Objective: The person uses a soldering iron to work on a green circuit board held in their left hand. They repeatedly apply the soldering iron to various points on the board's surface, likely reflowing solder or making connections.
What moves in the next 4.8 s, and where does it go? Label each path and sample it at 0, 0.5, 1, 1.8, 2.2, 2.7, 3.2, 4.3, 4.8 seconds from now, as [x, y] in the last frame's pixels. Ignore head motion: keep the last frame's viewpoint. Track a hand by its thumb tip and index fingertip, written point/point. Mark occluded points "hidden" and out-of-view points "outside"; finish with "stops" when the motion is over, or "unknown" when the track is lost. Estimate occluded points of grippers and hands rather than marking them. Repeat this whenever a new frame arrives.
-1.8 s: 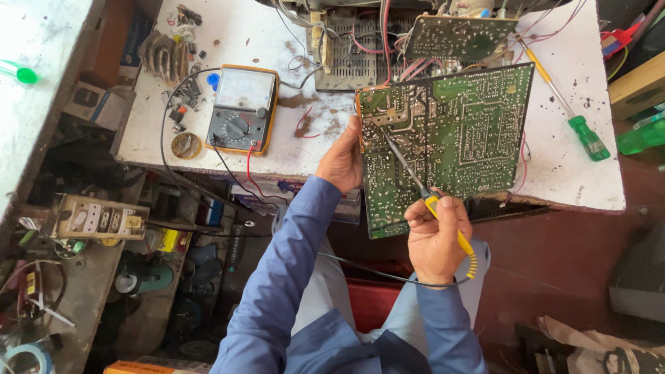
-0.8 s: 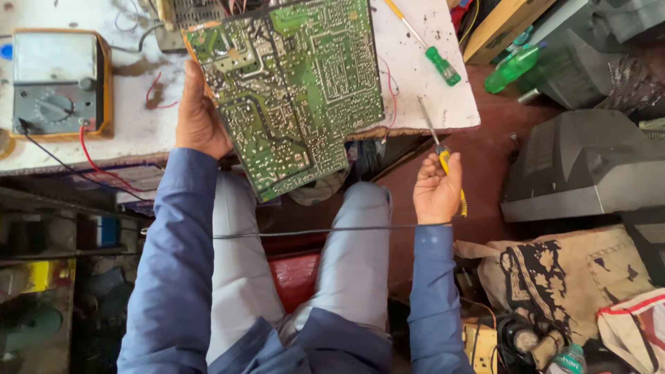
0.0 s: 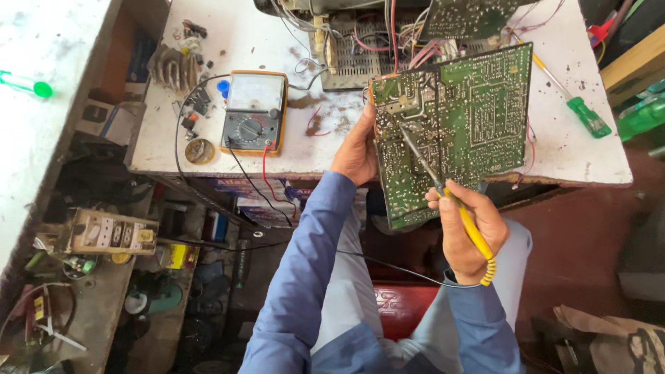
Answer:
large green circuit board: [450, 131] [451, 132] [451, 131] [446, 128] [433, 126] [446, 131] stops
yellow-handled soldering iron: [446, 193] [437, 187] [445, 185] [462, 197] [566, 209] [515, 209] [444, 186] [444, 186] [504, 206]
left hand: [368, 106]/[398, 103] [368, 109]/[398, 105] [367, 109]/[397, 106] [362, 108]/[388, 99] [354, 108]/[381, 96] [357, 113]/[377, 100] [366, 114]/[395, 109] stops
right hand: [446, 200]/[450, 183] [438, 193]/[443, 178] [457, 189]/[453, 176] [482, 202]/[469, 192] [593, 220]/[576, 213] [535, 219]/[527, 205] [446, 195]/[450, 179] [460, 190]/[451, 178] [532, 211]/[516, 205]

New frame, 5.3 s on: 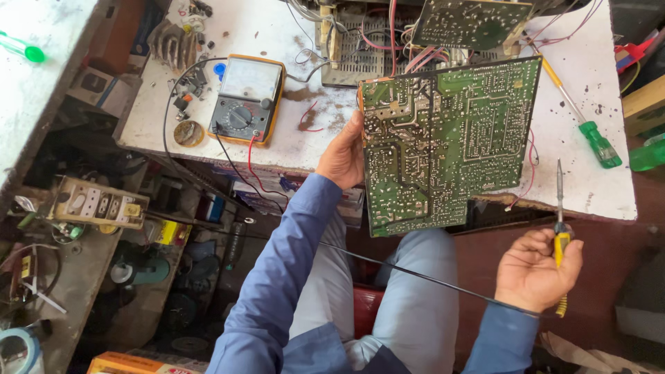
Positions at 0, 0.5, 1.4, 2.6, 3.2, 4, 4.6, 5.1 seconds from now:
large green circuit board: [446, 142] [450, 140] [447, 139] [443, 138] [427, 137] [456, 148] [447, 144] [449, 143]
yellow-handled soldering iron: [561, 234] [432, 207] [425, 201] [502, 228] [569, 244] [436, 211] [420, 205] [426, 205]
left hand: [355, 115]/[387, 111] [356, 114]/[389, 109] [356, 114]/[390, 111] [352, 114]/[380, 108] [352, 112]/[374, 102] [369, 122]/[392, 118] [357, 118]/[389, 116] [360, 120]/[388, 117]
right hand: [584, 245]/[568, 233] [432, 216]/[439, 198] [425, 209]/[432, 192] [529, 235]/[511, 222] [593, 257]/[580, 245] [443, 215]/[445, 205] [421, 212]/[428, 198] [429, 212]/[434, 197]

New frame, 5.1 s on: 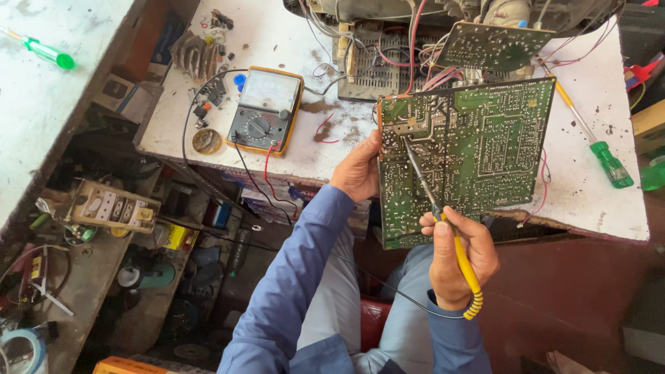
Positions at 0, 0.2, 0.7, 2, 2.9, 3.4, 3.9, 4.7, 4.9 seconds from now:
right hand: [444, 224]/[449, 209] [448, 221]/[449, 208] [452, 221]/[447, 209] [467, 217]/[460, 201] [460, 216]/[444, 205] [457, 218]/[443, 206] [453, 219]/[446, 207] stops

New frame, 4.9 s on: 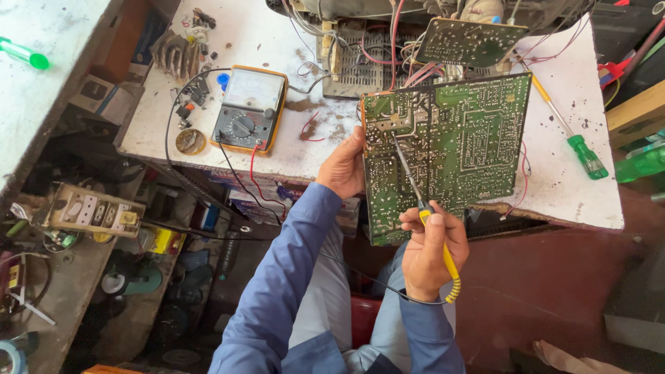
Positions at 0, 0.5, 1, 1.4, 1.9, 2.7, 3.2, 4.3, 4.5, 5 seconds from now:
large green circuit board: [444, 153] [445, 153] [425, 150] [425, 148] [445, 154] [443, 154] [445, 153] [425, 148] [423, 150] [441, 166]
yellow-handled soldering iron: [425, 213] [425, 215] [556, 257] [561, 257] [429, 215] [427, 214] [430, 212] [554, 251] [556, 252] [271, 174]
left hand: [357, 128]/[385, 127] [356, 130]/[384, 129] [347, 128]/[373, 119] [348, 129]/[371, 116] [358, 131]/[387, 129] [357, 132]/[385, 128] [358, 132]/[385, 129] [350, 131]/[374, 120] [348, 132]/[375, 122] [386, 140]/[399, 134]
right hand: [438, 218]/[433, 205] [439, 220]/[434, 208] [571, 260]/[555, 251] [584, 270]/[569, 256] [430, 222]/[436, 207] [426, 222]/[434, 208] [433, 221]/[438, 207] [574, 262]/[557, 254] [577, 262]/[562, 255] [262, 172]/[260, 161]

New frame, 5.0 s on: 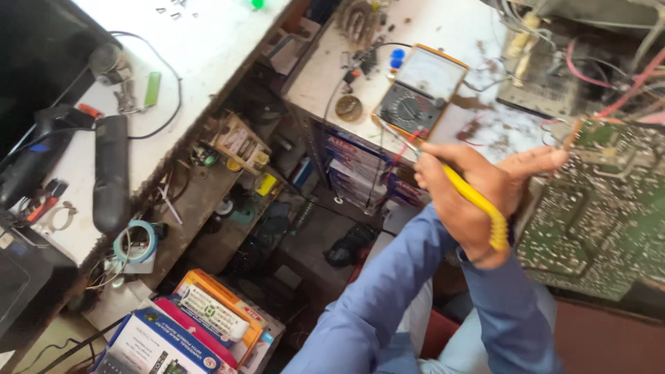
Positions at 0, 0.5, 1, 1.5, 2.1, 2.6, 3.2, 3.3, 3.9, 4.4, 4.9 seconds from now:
large green circuit board: [603, 208] [626, 203] [622, 197] [628, 202] [629, 201] [627, 201] [627, 199] [628, 199] [629, 199] [628, 200] [602, 191]
yellow-handled soldering iron: [434, 164] [389, 122] [596, 257] [583, 264] [586, 264] [587, 262] [586, 264] [588, 267] [582, 263] [584, 266] outside
left hand: [540, 159]/[555, 156] [549, 158]/[563, 162] [524, 151]/[552, 147] [529, 153]/[559, 147] [531, 153]/[560, 149] [530, 154]/[557, 147] [530, 154]/[559, 147] [530, 152]/[557, 146] [530, 152]/[559, 148] [528, 153]/[556, 147] [513, 148]/[533, 134]
right hand: [427, 160]/[426, 147] [372, 112]/[377, 113] [619, 268]/[610, 250] [587, 273]/[599, 260] [589, 273]/[600, 260] [596, 274]/[601, 258] [602, 279]/[602, 263] [603, 282]/[604, 265] [596, 278]/[598, 263] [594, 279]/[599, 264] outside

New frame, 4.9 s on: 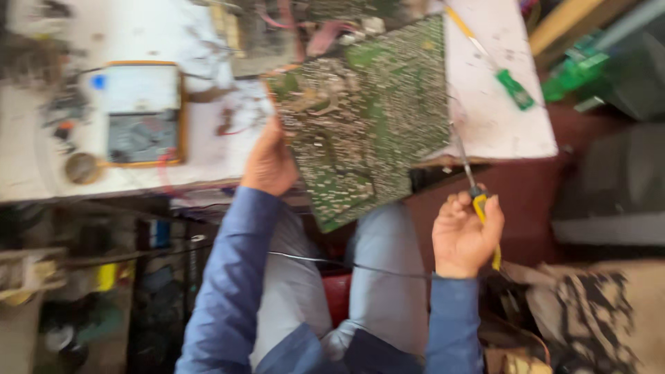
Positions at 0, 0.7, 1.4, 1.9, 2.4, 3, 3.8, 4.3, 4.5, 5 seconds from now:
yellow-handled soldering iron: [478, 198] [461, 202] [361, 190] [360, 191] [360, 191] [367, 193] [440, 200] [494, 197] [465, 197] [365, 193]
left hand: [275, 120]/[291, 96] [273, 128]/[291, 104] [280, 122]/[304, 101] [280, 123]/[306, 103] [281, 124]/[307, 104] [282, 125]/[306, 102] [273, 127]/[291, 100] [266, 123]/[287, 100] [269, 130]/[285, 96] [280, 127]/[305, 105]
right hand: [497, 201]/[480, 191] [484, 212]/[468, 195] [364, 200]/[368, 181] [362, 200]/[368, 182] [362, 201]/[367, 183] [372, 201]/[372, 184] [462, 204]/[445, 193] [511, 201]/[498, 196] [485, 203]/[475, 191] [368, 201]/[371, 184]

